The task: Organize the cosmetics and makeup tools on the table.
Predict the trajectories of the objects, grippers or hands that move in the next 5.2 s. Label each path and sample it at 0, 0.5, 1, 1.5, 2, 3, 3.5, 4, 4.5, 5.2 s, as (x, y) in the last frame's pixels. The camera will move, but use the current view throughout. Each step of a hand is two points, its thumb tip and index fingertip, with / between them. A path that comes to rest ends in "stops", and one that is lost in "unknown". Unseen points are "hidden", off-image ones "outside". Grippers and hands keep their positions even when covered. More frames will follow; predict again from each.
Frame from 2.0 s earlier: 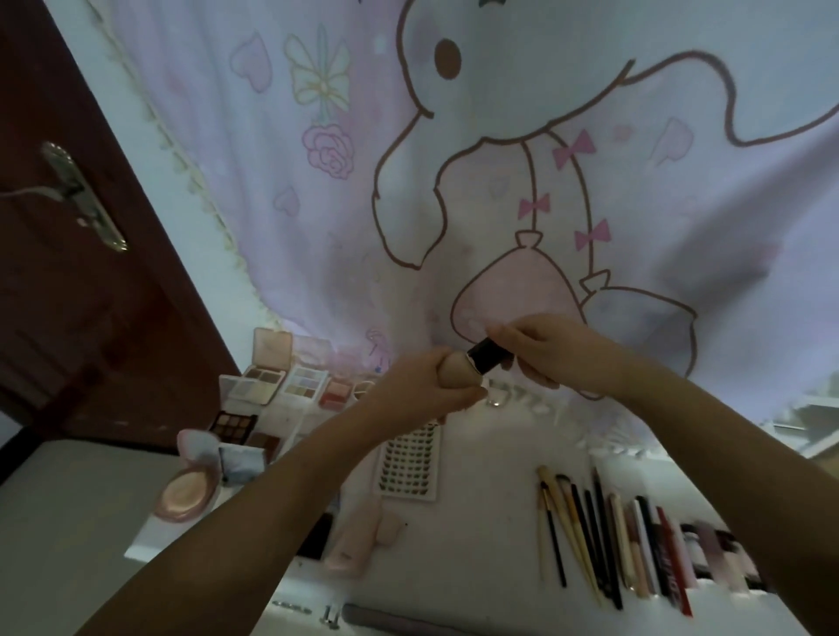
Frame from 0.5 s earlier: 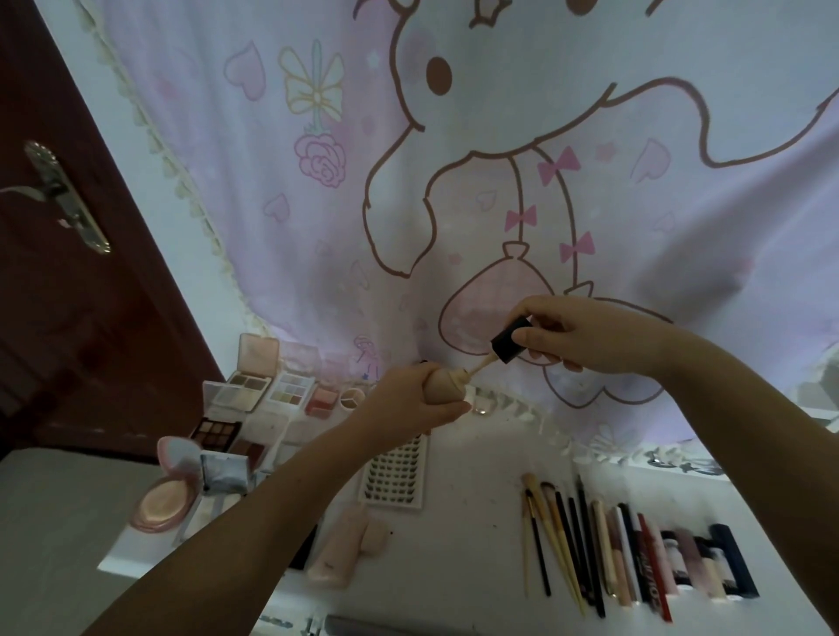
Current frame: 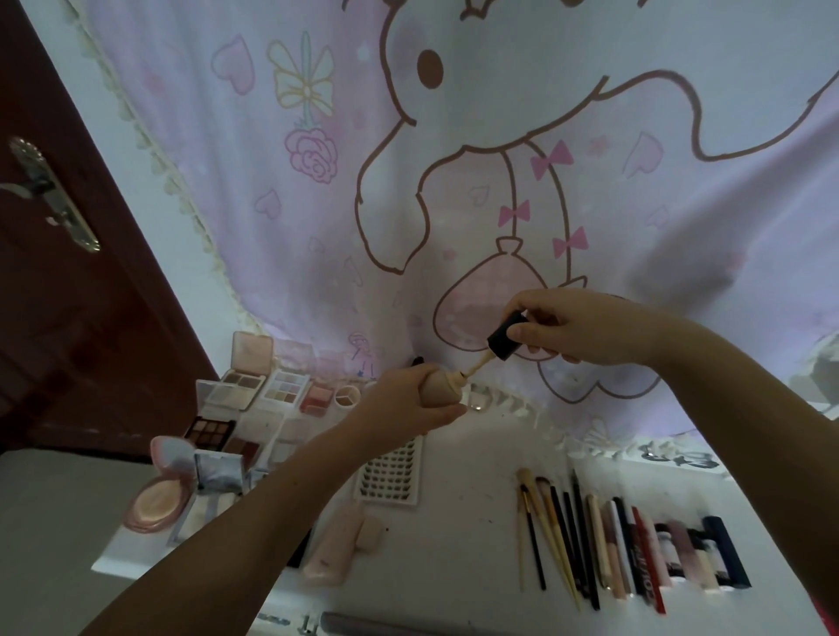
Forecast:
beige foundation bottle: (439, 387) (437, 389) (424, 389) (444, 431) (478, 417) stops
black foundation cap with applicator: (507, 336) (513, 331) (529, 328) (511, 437) (498, 416) stops
thin wooden makeup brush: (519, 540) (519, 540) (519, 540) (519, 540) (517, 523) (513, 494) (433, 489) (433, 506) stops
thin black brush with gold ferrule: (534, 540) (534, 540) (534, 540) (534, 540) (534, 540) (532, 539) (461, 532) (452, 526) (444, 521) (428, 527)
yellow brush with pale bristles: (547, 530) (547, 530) (547, 530) (547, 530) (547, 530) (547, 530) (547, 530) (547, 512) (528, 494) (443, 504)
yellow brush with dark bristles: (556, 528) (556, 528) (556, 528) (556, 528) (556, 528) (556, 528) (556, 528) (549, 489) (544, 507) (457, 502)
left hand: (465, 406)/(452, 390) (464, 409)/(451, 388) (445, 402)/(434, 389) (455, 444)/(451, 436) (487, 424)/(478, 403) (516, 513)/(503, 509) (420, 552)/(418, 527) (499, 531)/(488, 518) (527, 489)/(509, 483) (440, 515)/(428, 502)
right hand: (507, 325)/(502, 330) (512, 323)/(508, 329) (531, 322)/(527, 328) (508, 445)/(499, 438) (496, 425)/(497, 421) (530, 516)/(536, 523) (455, 513)/(467, 523) (533, 490)/(538, 491) (533, 496)/(549, 512) (468, 488)/(480, 510)

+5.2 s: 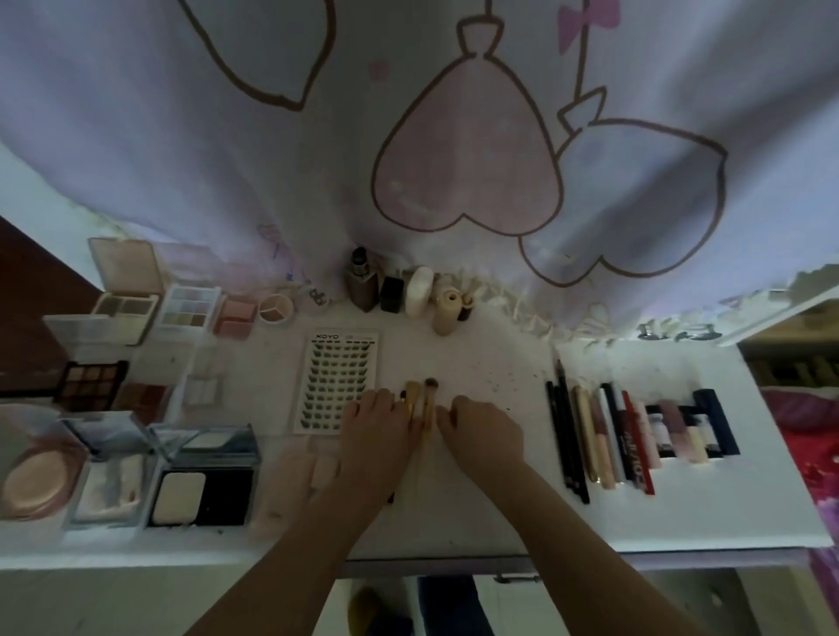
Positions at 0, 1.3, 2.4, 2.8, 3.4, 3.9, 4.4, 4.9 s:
yellow brush with pale bristles: (410, 426) (432, 431) stops
slim black eyeliner pencil: (556, 433) (607, 435) (471, 415) (452, 390) (485, 422) stops
black pencil cap: hidden (646, 429) (516, 427) (460, 423) (481, 431) stops
slim black makeup pen: (568, 439) (568, 439) (568, 439) (568, 439) (565, 421) (524, 431) (527, 435) (487, 410)
black pen cap: hidden hidden hidden hidden hidden hidden (553, 421) (523, 441)
left hand: (409, 432)/(394, 421) (541, 421)/(531, 419) (450, 414)/(435, 406) (442, 397)/(415, 389) (551, 428)/(532, 417) (507, 431)/(502, 423) (496, 439)/(484, 439) (477, 413)/(456, 412)
right hand: (440, 401)/(455, 421) (560, 415)/(552, 419) (479, 404)/(493, 419) (448, 401)/(464, 423) (561, 391)/(549, 393) (519, 428)/(512, 424) (539, 421)/(535, 428) (499, 410)/(523, 432)

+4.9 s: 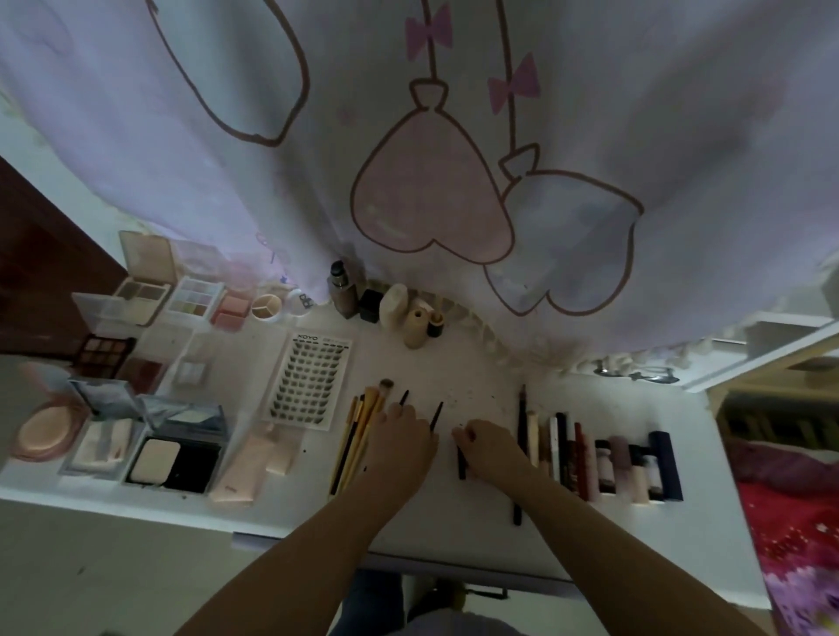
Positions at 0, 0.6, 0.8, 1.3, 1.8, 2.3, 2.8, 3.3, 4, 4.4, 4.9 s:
slim black makeup pen: (434, 422) (387, 446) (387, 443) (386, 434) stops
black pen cap: (461, 456) (395, 424) (396, 424) (397, 424) (397, 424) hidden hidden hidden hidden hidden hidden
long black eyebrow pencil: (522, 454) (522, 454) (522, 454) (516, 460) (443, 451) (383, 453) (415, 439) (406, 409) (396, 439) stops
small clear pencil cap: hidden hidden hidden hidden (469, 380) (491, 381) (446, 440) (423, 402) (412, 424) hidden hidden
cream mascara tube: (534, 439) (534, 439) (534, 439) (534, 439) (534, 439) (534, 439) (534, 439) (534, 439) (522, 438) (478, 430) (457, 429)
left hand: (431, 425)/(415, 422) (385, 456)/(382, 432) (400, 440)/(396, 429) (514, 442)/(493, 429) (461, 416)/(450, 440) (399, 414)/(402, 440) (425, 420)/(420, 409) (410, 418)/(410, 406) (525, 445)/(503, 446) (482, 424)/(465, 435) (464, 421)/(446, 426)
right hand: (453, 426)/(469, 448) (402, 401)/(407, 419) (441, 390)/(446, 406) (511, 388)/(523, 401) (464, 373)/(462, 391) (487, 372)/(487, 386) (441, 425)/(449, 420) (416, 404)/(422, 402) (517, 401)/(526, 407) (481, 384)/(499, 409) (476, 390)/(487, 432)

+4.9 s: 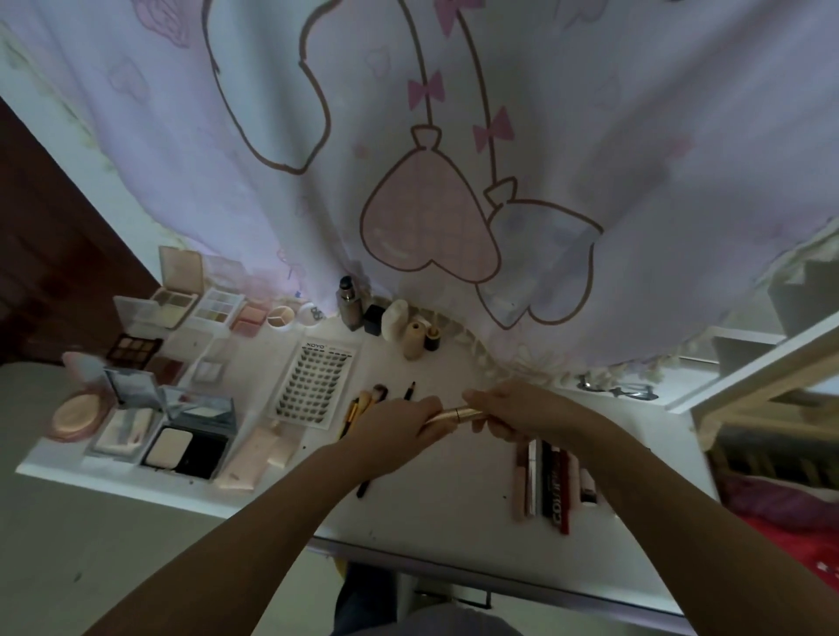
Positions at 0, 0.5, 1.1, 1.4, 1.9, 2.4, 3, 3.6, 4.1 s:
cream mascara tube: (439, 418) (430, 416) (427, 420) (423, 434) (404, 447) (437, 427) (412, 422) (404, 435) (404, 435)
mascara wand with cream handle: (467, 414) (464, 402) (456, 413) (457, 421) (473, 431) (471, 438) (418, 429) (417, 435) (417, 435)
pinkish-brown brow mascara tube: (519, 492) (519, 492) (519, 492) (519, 492) (519, 492) (519, 492) (519, 492) (523, 468) (473, 443)
left hand: (449, 418)/(433, 423) (441, 415)/(425, 424) (436, 420)/(418, 431) (435, 426)/(417, 450) (417, 437)/(395, 462) (436, 437)/(426, 435) (413, 426)/(406, 414) (523, 468)/(508, 461) (473, 441)/(463, 440)
right hand: (460, 388)/(469, 428) (462, 399)/(461, 406) (455, 401)/(461, 419) (453, 418)/(452, 418) (481, 429)/(481, 445) (470, 437)/(477, 451) (417, 431)/(429, 447) (527, 433)/(533, 449) (491, 408)/(500, 441)

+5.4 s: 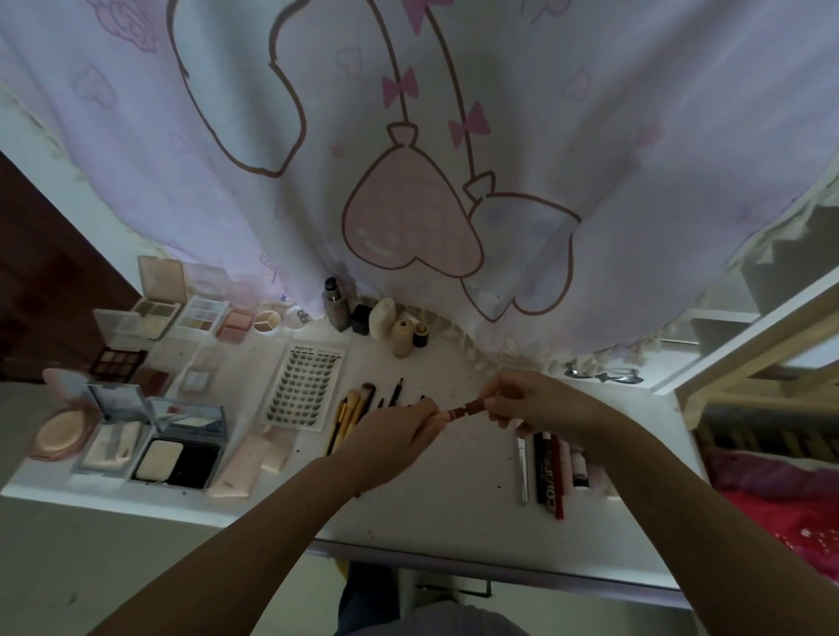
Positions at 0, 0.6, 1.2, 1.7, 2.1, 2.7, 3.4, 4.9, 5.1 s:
pinkish-brown brow mascara tube: (444, 417) (440, 452) (429, 423) (422, 422) stops
mascara wand with pinkish-brown handle: (477, 407) (496, 429) (452, 405) (425, 402) (446, 405) stops
slim silver mascara tube: (522, 469) (522, 469) (522, 469) (522, 469) (522, 469) (491, 428) (482, 421) (437, 431) (445, 430)
mascara wand with silver handle: hidden hidden hidden hidden hidden hidden (523, 411) (533, 418) (535, 430)
left hand: (443, 419)/(432, 423) (442, 450)/(434, 473) (428, 425)/(411, 421) (418, 439)/(402, 434) (513, 452)/(502, 450) (485, 442)/(478, 442) (483, 418)/(471, 423) (441, 430)/(441, 426) (446, 436)/(450, 422)
right hand: (483, 400)/(478, 404) (509, 447)/(500, 440) (456, 432)/(461, 447) (428, 431)/(441, 446) (535, 409)/(538, 420) (500, 411)/(507, 435) (488, 400)/(500, 427) (534, 418)/(540, 430) (534, 440)/(530, 439)

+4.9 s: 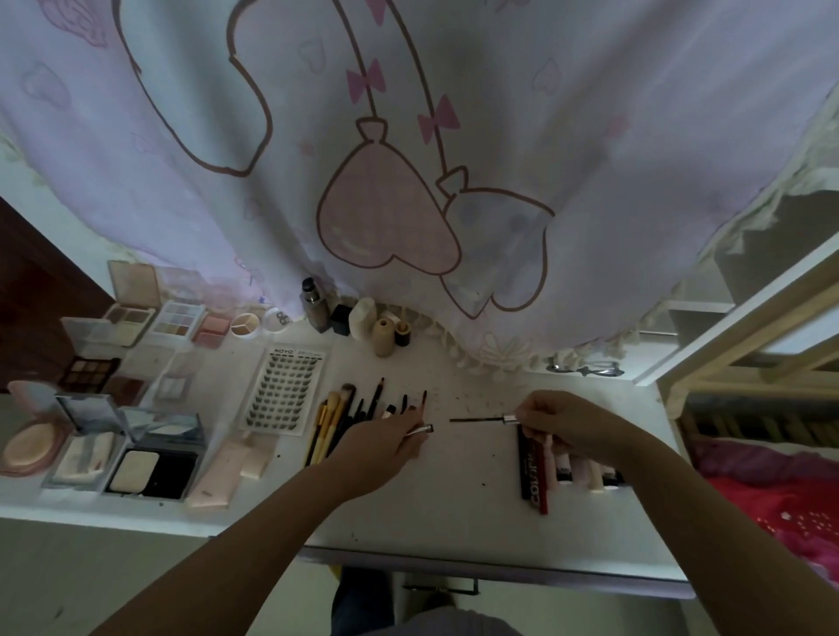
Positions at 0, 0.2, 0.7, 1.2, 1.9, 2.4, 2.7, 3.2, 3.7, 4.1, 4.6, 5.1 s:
slim silver mascara tube: (417, 431) (427, 430) (439, 423) (430, 430) (418, 440) (418, 440) (418, 440) (418, 440) (418, 440) (418, 440) (418, 440) hidden
mascara wand with silver handle: (506, 418) (511, 428) (454, 414) (429, 388) (446, 410) stops
black liquid eyeliner pen: (523, 463) (523, 463) (523, 463) (523, 463) (522, 436) (483, 428) (437, 419) (456, 418) (447, 418) (454, 413) (465, 406) (465, 406)
black eyeliner cap: hidden hidden hidden hidden hidden (493, 427) (534, 408) (487, 429) (461, 439) (462, 443) (463, 447) hidden
dark red lettered tube with white cap: (534, 472) (534, 472) (534, 472) (534, 472) (534, 472) (534, 472) (534, 472) (534, 472) (534, 472) (534, 472) (528, 453) (491, 406)
left hand: (423, 430)/(423, 426) (428, 436)/(433, 421) (442, 414)/(422, 412) (436, 413)/(423, 407) (516, 437)/(500, 428) (474, 429)/(469, 428) (420, 422)/(420, 419) (458, 412)/(449, 432) (452, 416)/(432, 415) (473, 405)/(458, 406) (529, 441)/(507, 434) (487, 408)/(472, 412)
right hand: (515, 414)/(522, 427) (516, 437)/(513, 436) (455, 439)/(463, 454) (436, 435)/(446, 451) (520, 413)/(525, 425) (483, 412)/(484, 442) (538, 398)/(533, 422) (486, 433)/(483, 438) (462, 431)/(470, 444) (512, 396)/(516, 409) (511, 397)/(525, 404) (499, 374)/(519, 413)

